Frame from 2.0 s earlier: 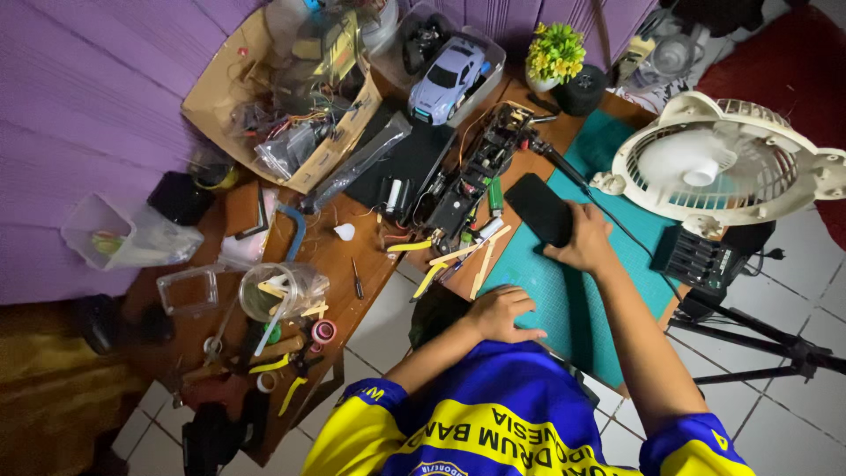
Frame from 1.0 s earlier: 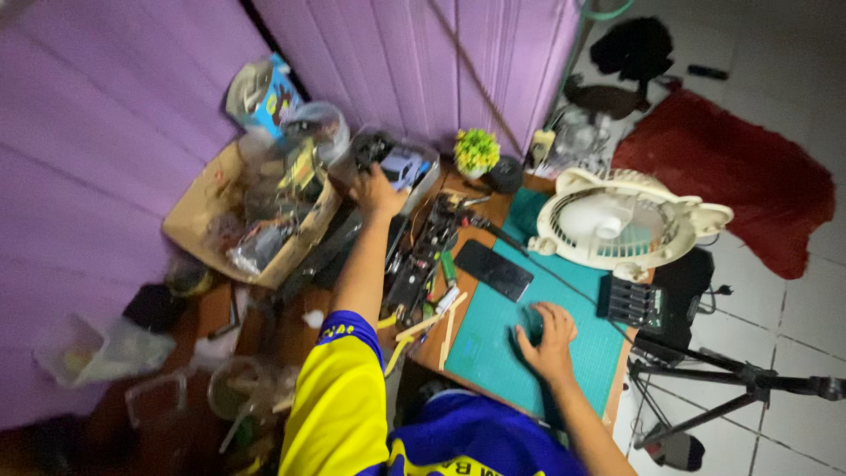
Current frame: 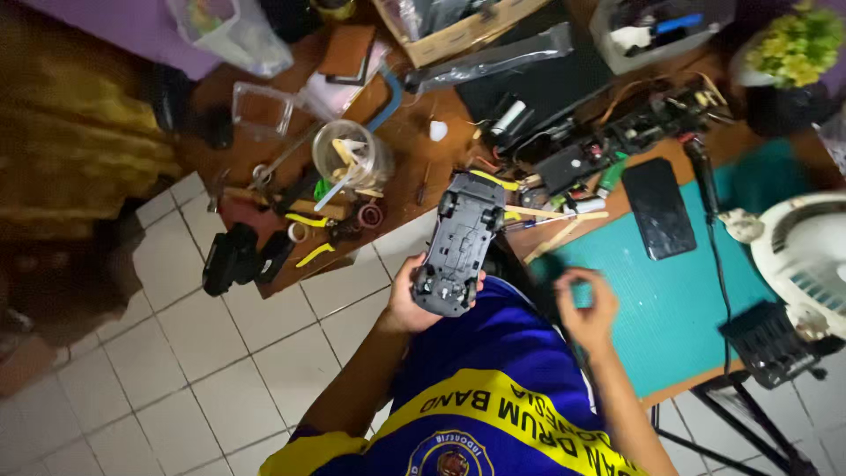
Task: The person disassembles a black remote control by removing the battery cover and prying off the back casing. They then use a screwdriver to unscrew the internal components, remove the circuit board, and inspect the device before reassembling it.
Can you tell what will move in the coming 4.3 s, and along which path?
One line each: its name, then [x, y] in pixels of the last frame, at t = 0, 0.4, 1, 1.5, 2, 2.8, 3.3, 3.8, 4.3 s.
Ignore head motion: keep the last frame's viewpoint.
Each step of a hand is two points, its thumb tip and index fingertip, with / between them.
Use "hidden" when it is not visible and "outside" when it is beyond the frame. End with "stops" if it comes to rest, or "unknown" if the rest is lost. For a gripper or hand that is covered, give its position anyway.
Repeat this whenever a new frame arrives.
lavender toy car with black underside: [459, 243] [467, 256] [460, 243] [481, 262] [485, 254] [490, 266] [515, 290] [536, 305] [553, 302]
small screwdriver: [423, 185] [423, 185] [423, 185] [423, 185] [428, 194] [471, 259] hidden hidden hidden
left hand: [422, 252]/[473, 256] [424, 282]/[444, 278] [415, 247]/[423, 238] [434, 200]/[422, 193] [432, 205]/[424, 201] [469, 278]/[469, 266] [483, 294]/[487, 278] [511, 292]/[505, 287] [539, 280]/[522, 273]
right hand: [563, 281]/[569, 273] [462, 286]/[458, 264] [461, 270]/[455, 251] [484, 283]/[482, 255] [485, 269]/[485, 239] [487, 282]/[489, 246] [511, 302]/[515, 264] [531, 314]/[537, 277] [549, 311]/[556, 275]

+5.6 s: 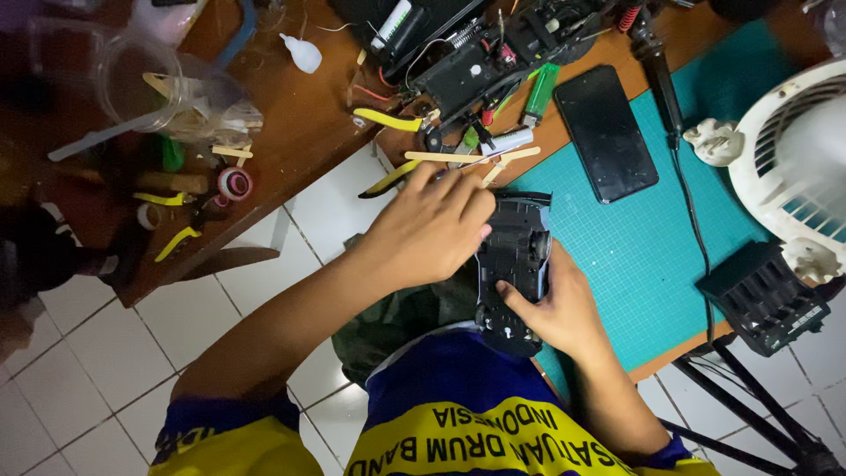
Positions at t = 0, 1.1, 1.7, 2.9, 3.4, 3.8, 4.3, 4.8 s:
left hand: [492, 232]/[475, 210] [504, 207]/[490, 176] [530, 209]/[485, 207] [544, 212]/[525, 206] [541, 208]/[531, 188] [545, 204]/[540, 187] [545, 212]/[510, 199] [557, 207]/[551, 187]
right hand: [502, 287]/[531, 241] [508, 278]/[531, 235] [509, 275]/[535, 236] [506, 271]/[538, 226] stops

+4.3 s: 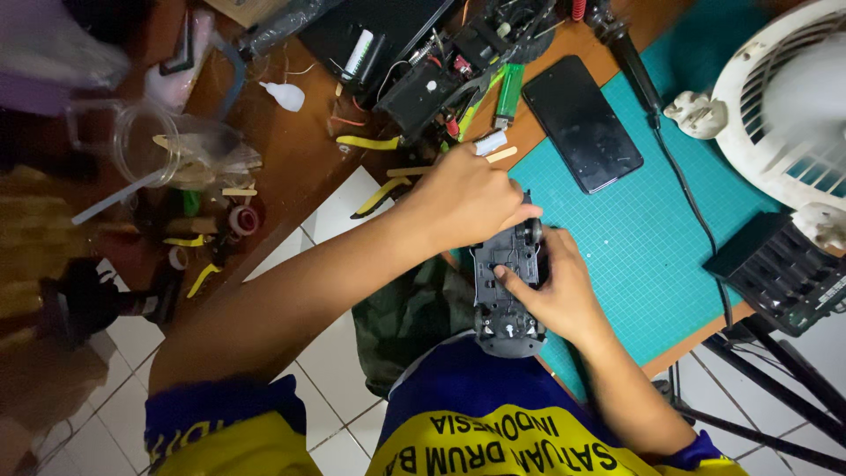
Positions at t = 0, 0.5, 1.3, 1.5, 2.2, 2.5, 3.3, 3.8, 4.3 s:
lavender toy car with black underside: [509, 278] [509, 278] [510, 274] [510, 273] [512, 272] [513, 269] [514, 264] [502, 266] [490, 260]
left hand: [525, 215]/[490, 207] [528, 209]/[521, 190] [532, 204]/[504, 194] [530, 201]/[506, 184] [519, 199]/[497, 183] [534, 207]/[494, 201] [512, 199]/[494, 192] [472, 266]/[441, 260] [512, 302]/[460, 256]
right hand: [499, 275]/[527, 231] [498, 275]/[526, 231] [501, 273]/[529, 231] [499, 272]/[530, 230] [502, 271]/[531, 230] [504, 270]/[532, 232] [505, 263]/[536, 228] [516, 267]/[559, 195] [516, 214]/[455, 187]

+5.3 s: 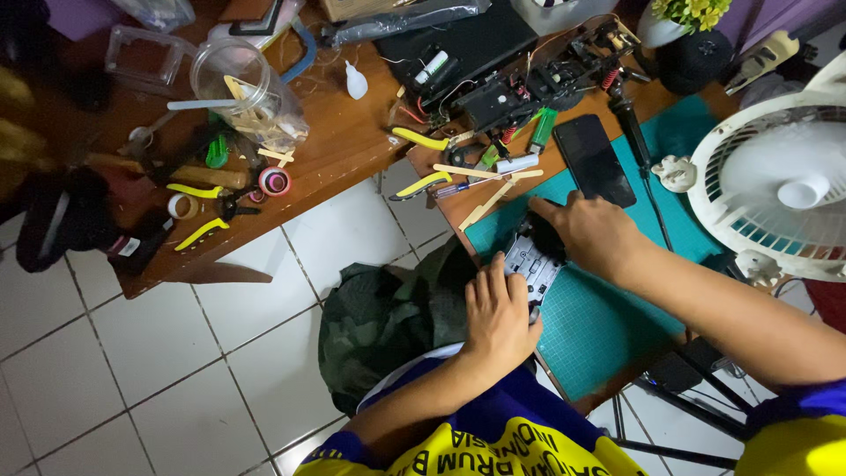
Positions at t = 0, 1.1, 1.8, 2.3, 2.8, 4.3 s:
lavender toy car with black underside: [531, 264] [539, 257] [532, 265] [549, 267] [549, 267] [535, 287]
small screwdriver: hidden hidden [496, 220] [575, 217] [583, 225] hidden
left hand: [537, 314]/[515, 284] [530, 313]/[511, 282] [509, 224]/[504, 222] [588, 223]/[590, 213] [592, 230]/[594, 220] [621, 266]/[613, 245]
right hand: [566, 232]/[530, 194] [582, 253]/[575, 209] [595, 247]/[594, 235] [600, 250]/[596, 240] [596, 251]/[592, 243] [592, 258]/[588, 246]

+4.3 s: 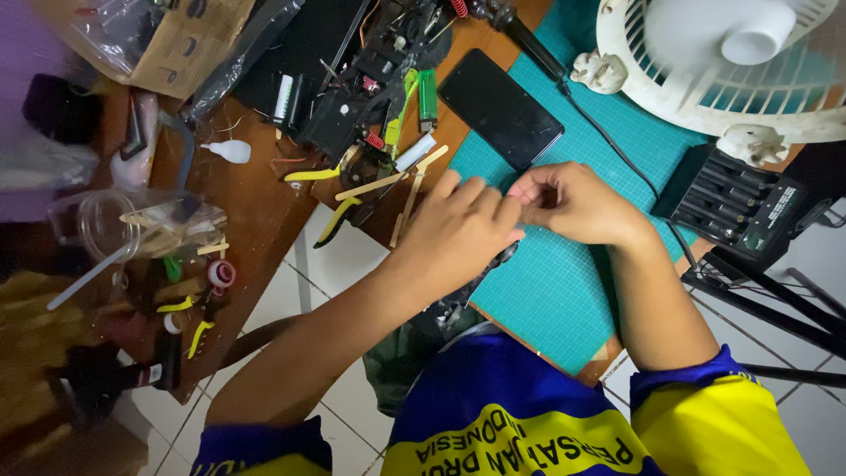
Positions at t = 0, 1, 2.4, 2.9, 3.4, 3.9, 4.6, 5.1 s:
lavender toy car with black underside: [471, 275] [472, 256] [459, 263] [455, 265] [458, 265] [458, 262] [413, 263] [423, 245]
toy car bumper piece: hidden [498, 210] [499, 211] [566, 198] [567, 212] [562, 221] [540, 222] [540, 222]
left hand: [519, 237]/[502, 217] [460, 234]/[438, 230] [452, 323]/[406, 301] [452, 325]/[406, 303] [453, 325]/[408, 303] [445, 320]/[403, 299] [392, 300]/[359, 265] [360, 242]/[352, 244]
right hand: [520, 215]/[513, 202] [520, 213]/[513, 207] [510, 216]/[513, 218] [581, 195]/[576, 202] [581, 216]/[592, 209] [574, 230]/[591, 211] [439, 301]/[421, 225] [438, 284]/[430, 218]

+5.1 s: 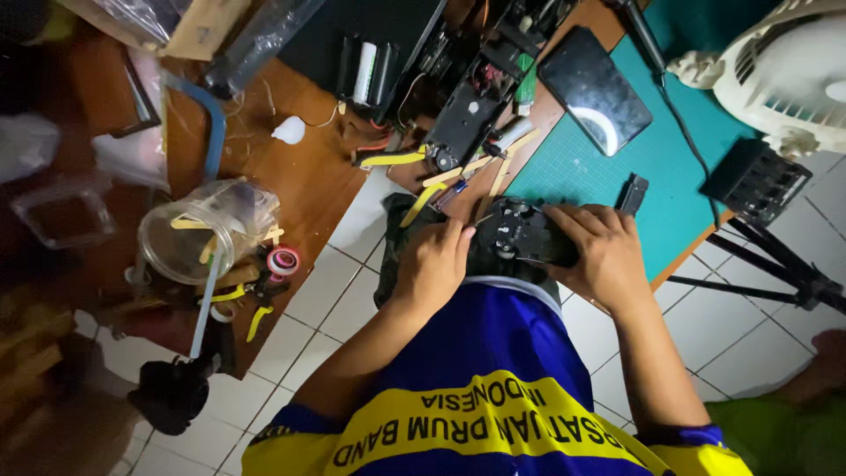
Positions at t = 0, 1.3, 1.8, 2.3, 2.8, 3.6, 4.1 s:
left hand: [474, 233]/[459, 233] [498, 239]/[479, 229] [492, 231]/[476, 216] [498, 230]/[478, 222] [493, 232]/[470, 228] [495, 223]/[471, 222] [495, 227]/[474, 215]
right hand: [550, 270]/[549, 209] [556, 284]/[556, 216] stops

